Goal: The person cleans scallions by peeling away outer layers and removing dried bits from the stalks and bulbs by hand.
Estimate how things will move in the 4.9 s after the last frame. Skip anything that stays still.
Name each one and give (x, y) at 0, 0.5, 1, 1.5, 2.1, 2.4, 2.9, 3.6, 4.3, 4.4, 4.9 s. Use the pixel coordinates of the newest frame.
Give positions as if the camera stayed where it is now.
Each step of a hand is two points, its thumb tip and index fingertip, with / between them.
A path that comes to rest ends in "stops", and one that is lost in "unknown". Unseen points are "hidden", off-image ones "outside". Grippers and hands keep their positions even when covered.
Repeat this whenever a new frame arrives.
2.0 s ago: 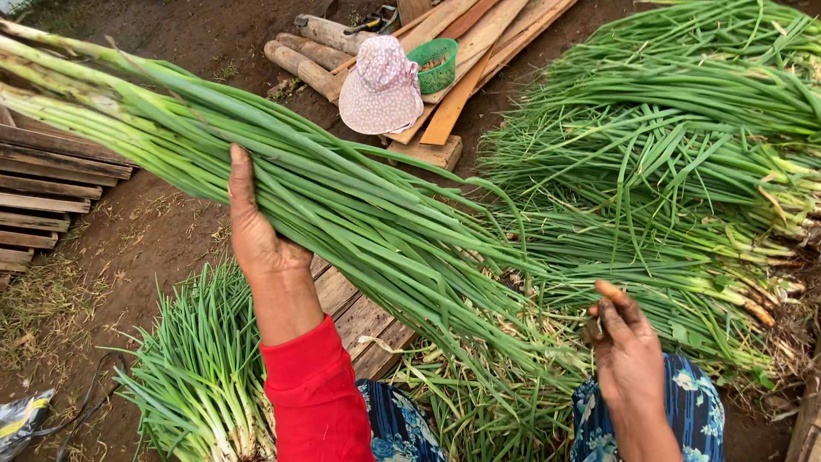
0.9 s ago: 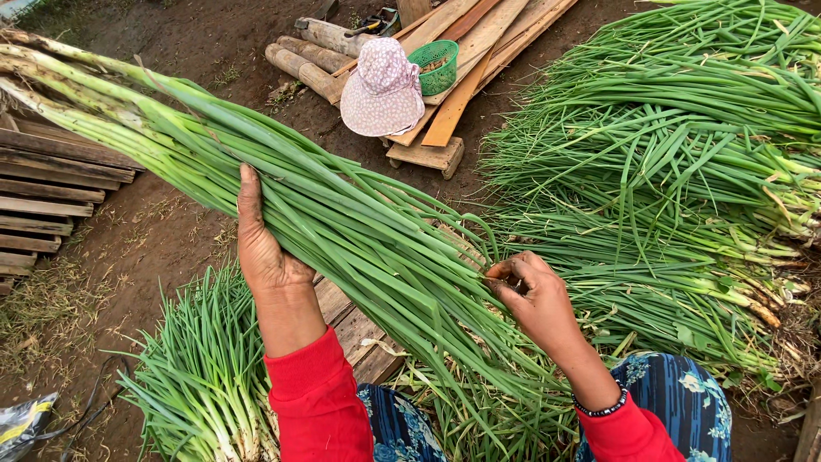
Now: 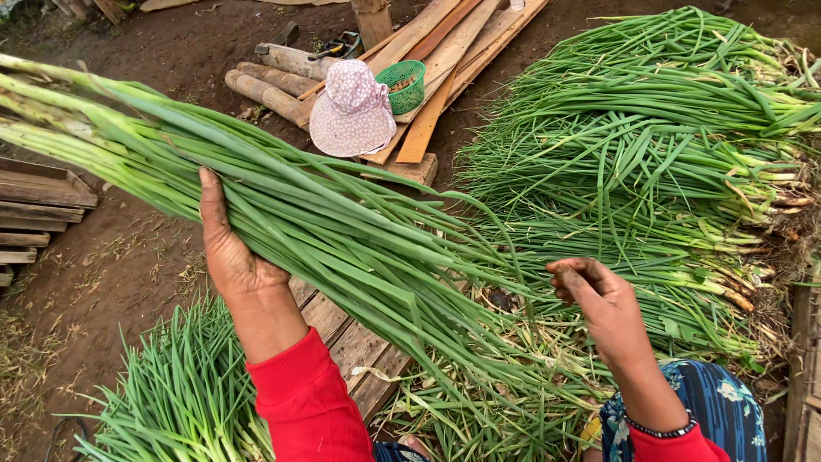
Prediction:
bunch of scallions with clean pale stalks: (244, 180) (242, 191) (238, 195) (241, 191) (233, 195) (231, 197) (234, 201) (240, 198) (226, 206) stops
left hand: (206, 161)/(222, 155) (216, 182)/(225, 164) (216, 167)/(232, 169) (214, 166)/(230, 169) (200, 172)/(215, 169) (200, 173)/(215, 170) (205, 175)/(219, 170) (212, 188)/(220, 171) (198, 196)/(196, 189) (197, 197)/(193, 201) (202, 194)/(200, 188)
right hand: (561, 273)/(554, 262) (540, 300)/(530, 279) (601, 264)/(599, 259) (520, 292)/(518, 278) (530, 280)/(524, 268) (516, 287)/(508, 278) (512, 299)/(507, 290) (536, 338)/(525, 335) (545, 330)/(528, 320) (516, 339)/(505, 334) (490, 347)/(484, 332)

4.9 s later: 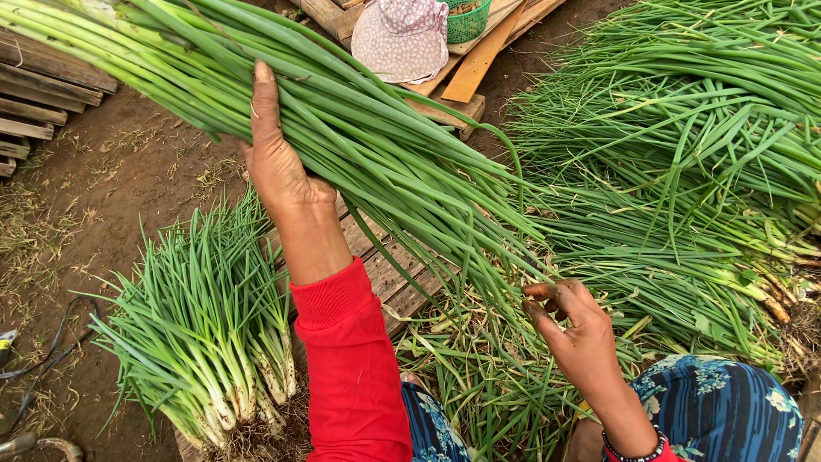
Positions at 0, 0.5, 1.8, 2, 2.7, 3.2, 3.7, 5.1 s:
left hand: (264, 73)/(255, 71) (267, 75)/(249, 80) (259, 82)/(233, 84) (261, 83)/(233, 86) (262, 83)/(224, 84) (260, 61)/(231, 85) (251, 83)/(224, 91) (260, 82)/(233, 83)
right hand: (530, 308)/(527, 292) (530, 296)/(527, 292) (524, 294)/(522, 285) (522, 283)/(516, 272) (514, 280)/(518, 271) (502, 259)/(505, 243) (549, 268)/(545, 259) unknown

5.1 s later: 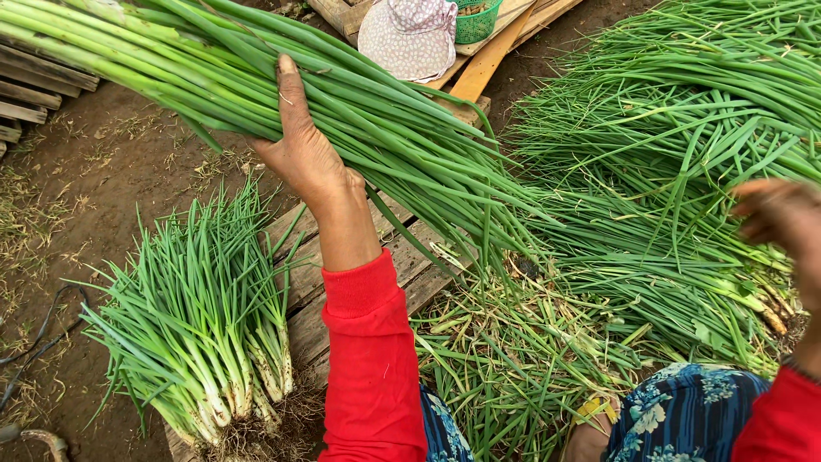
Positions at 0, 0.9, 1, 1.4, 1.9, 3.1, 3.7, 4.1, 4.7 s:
bunch of scallions with clean pale stalks: (301, 92) (295, 97) (295, 94) (301, 96) (302, 95) (370, 72) (367, 71) (624, 89) (439, 299)
left hand: (284, 67)/(252, 68) (276, 68)/(239, 67) (274, 68)/(238, 70) (278, 66)/(247, 67) (281, 66)/(244, 65) (371, 52)/(319, 52) (365, 51)/(313, 37) (573, 191)/(517, 153) (402, 210)/(478, 184)

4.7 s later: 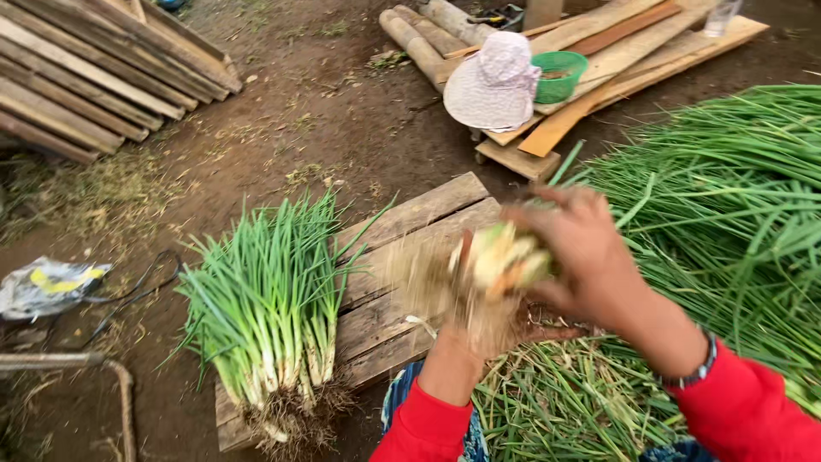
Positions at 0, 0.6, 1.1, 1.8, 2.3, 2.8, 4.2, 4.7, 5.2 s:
bunch of scallions with clean pale stalks: (507, 263) (191, 185) (233, 227) (286, 278) stops
bunch of scallions with dirty tangled roots: hidden hidden hidden (716, 427) (731, 427) (785, 442) (603, 314) (560, 286) (558, 284)
left hand: (471, 230)/(538, 221) (200, 209)/(208, 192) unknown
right hand: (504, 288)/(508, 212) (622, 347)/(623, 305) (753, 393)/(760, 355) outside outside outside (621, 280)/(626, 253) (596, 259)/(600, 230) (585, 268)/(602, 246)

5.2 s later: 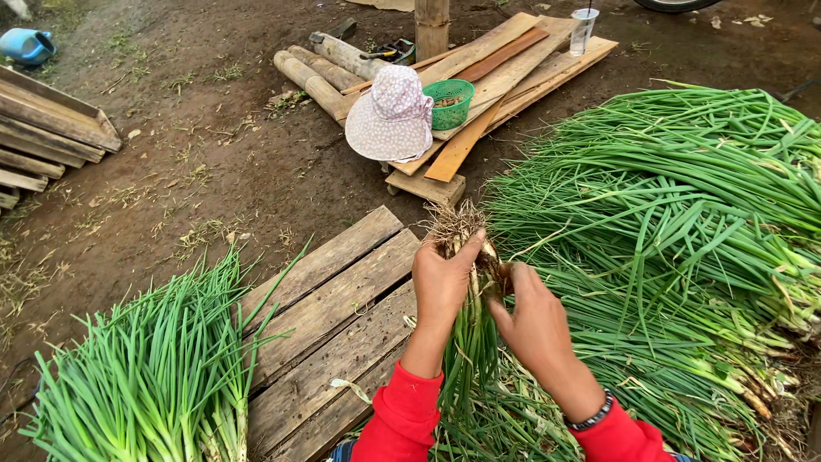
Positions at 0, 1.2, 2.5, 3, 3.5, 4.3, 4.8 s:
bunch of scallions with dirty tangled roots: (472, 321) (469, 312) (490, 333) (498, 335) (497, 339) (467, 314) (460, 322)
left hand: (490, 224)/(461, 241) (494, 241)/(452, 220) (514, 257)/(483, 226) (502, 249)/(475, 233) (509, 247)/(478, 241) (484, 254)/(452, 212) (469, 249)/(423, 234)
right hand: (490, 303)/(502, 278) (503, 301)/(503, 292) (512, 277)/(514, 255) (543, 253)/(540, 257) (508, 266)/(509, 263) (505, 294)/(509, 266) (511, 279)/(513, 271)

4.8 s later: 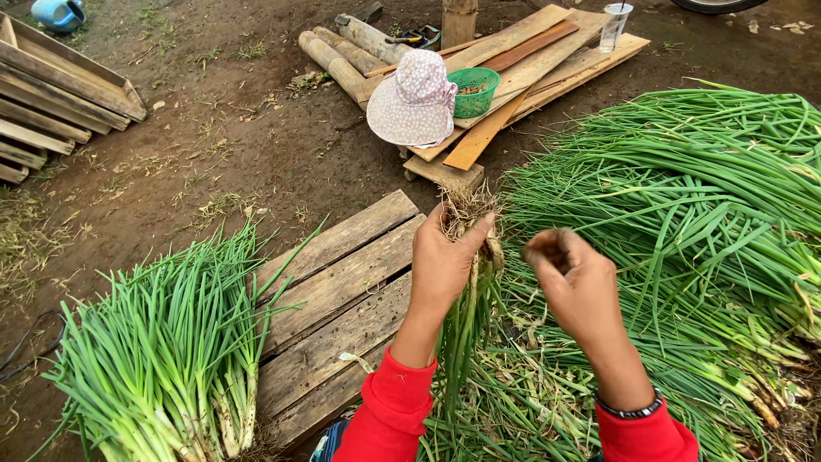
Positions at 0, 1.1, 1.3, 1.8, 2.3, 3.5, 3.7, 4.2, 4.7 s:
bunch of scallions with dirty tangled roots: (472, 302) (441, 284) (444, 295) (451, 299) (466, 290) (481, 307) (480, 307) (483, 310) (483, 320)
left hand: (491, 224)/(444, 210) (453, 204)/(401, 186) (451, 208)/(417, 186) (463, 215)/(440, 195) (477, 206)/(431, 190) (504, 231)/(485, 204) (496, 220)/(469, 208) (488, 221)/(458, 205) (497, 225)/(465, 218)
right hand: (528, 259)/(531, 252) (476, 298)/(469, 286) (475, 310)/(468, 276) (487, 310)/(475, 298) (489, 284)/(490, 272) (503, 256)/(525, 235) (492, 267)/(503, 251) (503, 261)/(502, 248) (505, 269)/(494, 258)

